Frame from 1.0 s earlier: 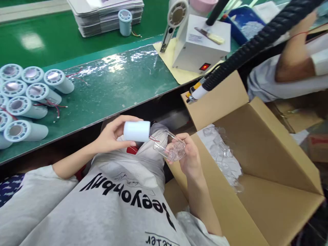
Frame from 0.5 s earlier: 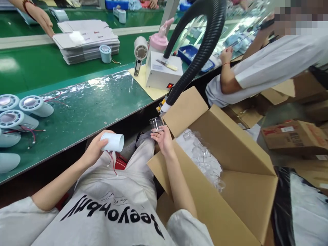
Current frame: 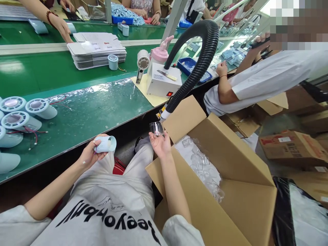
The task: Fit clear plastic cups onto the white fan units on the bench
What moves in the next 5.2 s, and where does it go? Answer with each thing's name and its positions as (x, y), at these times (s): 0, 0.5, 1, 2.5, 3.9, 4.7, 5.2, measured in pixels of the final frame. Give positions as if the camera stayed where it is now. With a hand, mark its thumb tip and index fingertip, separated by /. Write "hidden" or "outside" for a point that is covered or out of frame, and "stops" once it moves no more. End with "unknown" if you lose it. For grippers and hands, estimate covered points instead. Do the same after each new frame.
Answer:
pale blue-white fan unit: (105, 144) (104, 151) (104, 151) (109, 155) (125, 154) (129, 160) (128, 162)
clear plastic cup: (156, 128) (156, 122) (157, 125) (148, 143) (134, 156) (133, 161) (132, 162)
left hand: (103, 140)/(108, 138) (102, 143)/(105, 145) (100, 138)/(109, 143) (109, 144)/(111, 147) (128, 165)/(131, 147) (125, 176)/(136, 149) (125, 177)/(136, 152)
right hand: (162, 130)/(157, 130) (156, 124)/(154, 122) (157, 128)/(158, 127) (153, 143)/(147, 141) (133, 154)/(134, 160) (133, 171)/(136, 156) (134, 170)/(136, 154)

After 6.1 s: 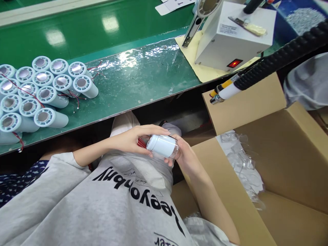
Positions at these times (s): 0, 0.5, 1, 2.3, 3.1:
pale blue-white fan unit: (161, 146) (160, 149) (159, 151) (191, 112) (178, 148)
clear plastic cup: (165, 147) (164, 150) (163, 151) (192, 114) (182, 149)
left hand: (155, 159)/(172, 137) (152, 161)/(171, 136) (151, 160)/(171, 141) (187, 121)/(206, 107) (168, 160)/(198, 143)
right hand: (177, 136)/(168, 143) (178, 146)/(169, 146) (176, 147)/(168, 146) (209, 112)/(195, 115) (207, 144)/(185, 143)

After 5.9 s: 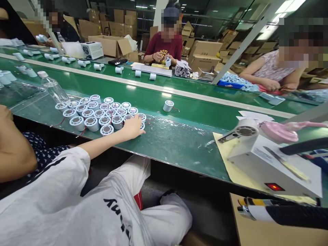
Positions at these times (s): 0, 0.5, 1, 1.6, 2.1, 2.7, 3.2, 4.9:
pale blue-white fan unit: (138, 125) (163, 180) (172, 200) (178, 211) (179, 216) (178, 219) (179, 220) hidden
clear plastic cup: hidden (178, 217) (184, 221) (184, 221) (182, 222) (181, 225) (182, 225) hidden
left hand: (144, 132)/(140, 124) (170, 170)/(165, 187) (175, 212)/(178, 205) (170, 222)/(187, 208) (165, 228)/(191, 217) (165, 227)/(192, 220) (163, 227)/(193, 219) (188, 158)/(189, 148)

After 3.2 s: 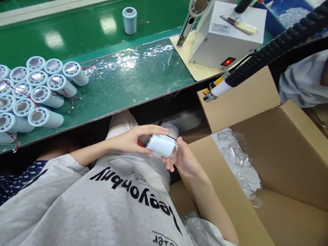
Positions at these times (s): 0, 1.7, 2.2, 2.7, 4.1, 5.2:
pale blue-white fan unit: (161, 145) hidden (138, 14) stops
clear plastic cup: (165, 146) hidden (138, 18) stops
pale blue-white fan unit: (75, 72) hidden hidden (121, 106) (157, 139) (163, 134)
clear plastic cup: hidden (255, 166) hidden hidden (166, 142) (169, 137)
left hand: (154, 157)/(172, 136) (154, 90)/(151, 78) (85, 57)/(72, 55) (118, 92)/(126, 100) (155, 153)/(168, 128) (158, 146)/(170, 119)
right hand: (175, 134)/(160, 149) (245, 152)/(247, 153) unknown

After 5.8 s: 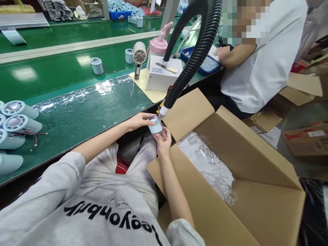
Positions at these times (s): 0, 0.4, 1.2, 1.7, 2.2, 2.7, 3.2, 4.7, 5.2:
pale blue-white fan unit: (155, 124) (153, 128) (142, 159) (141, 162) (141, 164) (141, 160) (142, 165) (99, 67) (99, 67)
clear plastic cup: (156, 128) (155, 131) (146, 160) (145, 163) (145, 164) (144, 160) (144, 165) (100, 69) (100, 69)
pale blue-white fan unit: (22, 124) (22, 124) (22, 124) (22, 124) (22, 124) (22, 124) (22, 124) (22, 124) (37, 132)
left hand: (156, 125)/(159, 118) (152, 133)/(156, 121) (127, 177)/(141, 151) (124, 180)/(139, 154) (124, 181)/(138, 157) (125, 176)/(135, 152) (122, 181)/(137, 153) (38, 139)/(46, 128) (43, 130)/(44, 116)
right hand: (156, 133)/(161, 127) (155, 138)/(161, 130) (139, 169)/(141, 153) (140, 161)/(139, 156) (141, 154)/(132, 166) (142, 162)/(141, 152) (136, 178)/(134, 160) unknown

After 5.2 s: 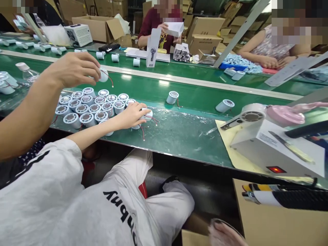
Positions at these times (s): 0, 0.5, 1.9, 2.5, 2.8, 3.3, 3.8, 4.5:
pale blue-white fan unit: (136, 122) (170, 187) (183, 199) (189, 203) (222, 197) (236, 200) (203, 198) (200, 192)
clear plastic cup: hidden (183, 197) (187, 209) (192, 211) (218, 201) (228, 202) hidden hidden
left hand: (140, 123)/(145, 114) (154, 144)/(147, 148) (173, 214)/(192, 192) (176, 213)/(198, 191) (223, 200)/(224, 186) (234, 203)/(229, 187) (195, 188)/(195, 185) (196, 175)/(192, 182)

